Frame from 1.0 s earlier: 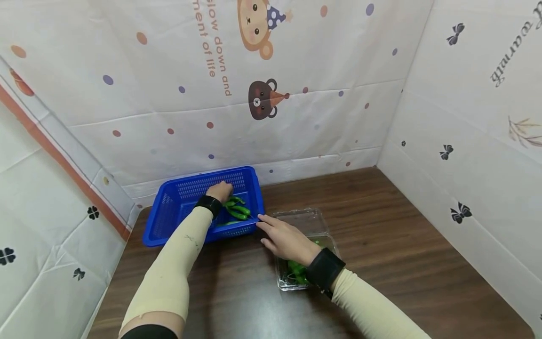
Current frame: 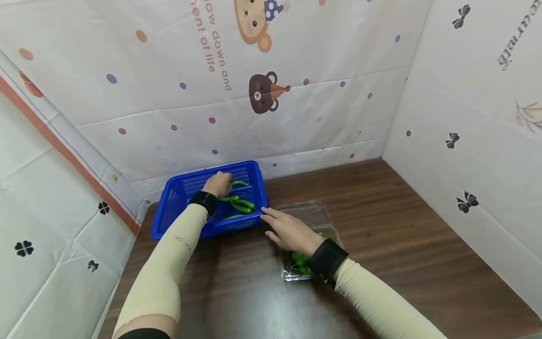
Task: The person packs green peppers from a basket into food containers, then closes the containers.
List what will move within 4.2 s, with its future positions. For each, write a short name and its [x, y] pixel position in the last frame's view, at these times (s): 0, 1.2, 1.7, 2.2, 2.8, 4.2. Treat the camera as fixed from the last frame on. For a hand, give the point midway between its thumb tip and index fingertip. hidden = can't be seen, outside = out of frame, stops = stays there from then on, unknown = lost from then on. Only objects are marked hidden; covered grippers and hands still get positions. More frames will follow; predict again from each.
curved green pepper: [237, 184] [267, 178] [279, 201] [287, 225] [294, 238] [303, 246]
left hand: [232, 185] [264, 183] [276, 206] [284, 232] [292, 247] [304, 252]
right hand: [264, 227] [286, 220] [306, 218] [314, 220] [319, 225] [327, 237]

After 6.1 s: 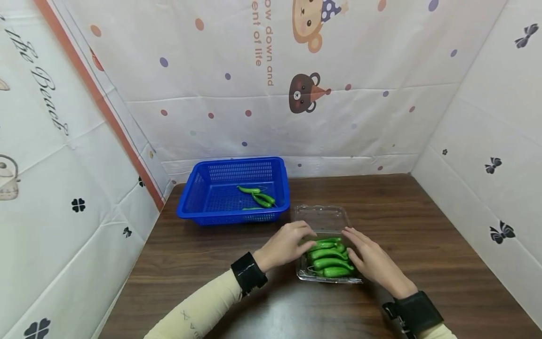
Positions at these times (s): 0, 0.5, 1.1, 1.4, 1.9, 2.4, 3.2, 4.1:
left hand: [319, 243] [291, 215] [261, 193] [259, 186] [259, 185] [259, 183] [255, 183] [251, 190]
right hand: [349, 243] [341, 238] [337, 243] [337, 243] [342, 240] [345, 245] [349, 245] [352, 246]

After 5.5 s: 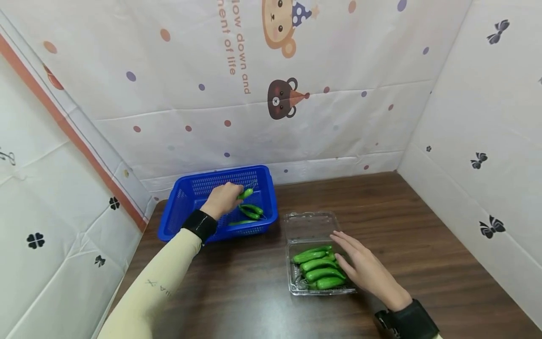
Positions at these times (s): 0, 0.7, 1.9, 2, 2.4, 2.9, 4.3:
green pepper: [244, 195] [249, 212] [261, 205] [266, 205] [297, 222] [316, 240] [319, 252]
left hand: [242, 201] [247, 219] [262, 210] [267, 210] [297, 226] [316, 245] [321, 252]
right hand: [337, 248] [334, 250] [328, 242] [329, 242] [332, 239] [340, 236] [333, 241]

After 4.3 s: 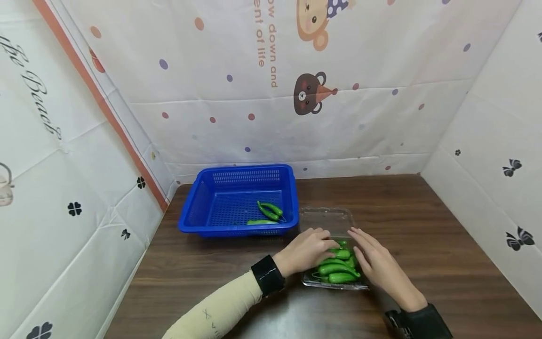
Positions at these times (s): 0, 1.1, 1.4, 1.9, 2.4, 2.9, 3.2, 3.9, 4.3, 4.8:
left hand: [341, 254] [282, 201] [279, 208] [280, 206] [279, 208] [278, 211] [276, 213] [273, 216] [276, 214] [273, 212]
right hand: [354, 243] [356, 245] [359, 245] [362, 248] [363, 248] [367, 249] stops

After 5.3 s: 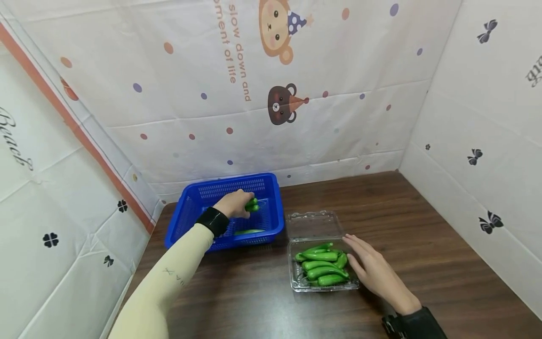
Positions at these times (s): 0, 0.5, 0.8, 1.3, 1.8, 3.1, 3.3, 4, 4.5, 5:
pair of green peppers: [252, 204] [252, 196] [261, 200] [286, 221] [311, 239] [320, 252] [318, 251] [297, 255] [297, 255] hidden
left hand: [253, 209] [256, 200] [266, 201] [293, 220] [316, 243] [329, 253] [328, 252] [316, 243] [282, 220] [262, 216]
right hand: [349, 250] [344, 250] [341, 251] [338, 247] [344, 246] [340, 254] [339, 252] [332, 245] [298, 230] [284, 231]

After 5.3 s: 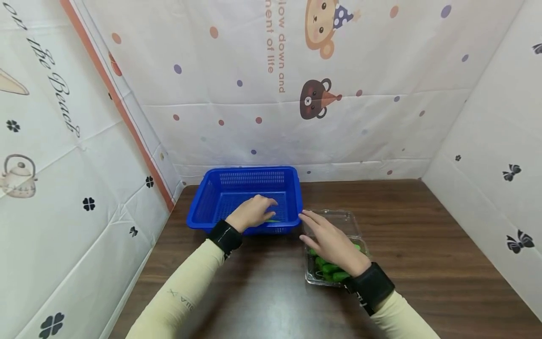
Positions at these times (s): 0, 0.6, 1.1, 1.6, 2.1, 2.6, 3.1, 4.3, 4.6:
slender green pepper: [271, 221] [271, 221] [271, 221] [271, 221] [284, 218] [286, 214] [292, 192] [364, 231] [363, 237]
left hand: [279, 211] [274, 216] [275, 220] [275, 222] [276, 220] [273, 219] [280, 196] [348, 237] [348, 241]
right hand: [302, 229] [298, 234] [298, 235] [299, 236] [299, 236] [299, 237] [318, 239] [370, 242] [369, 243]

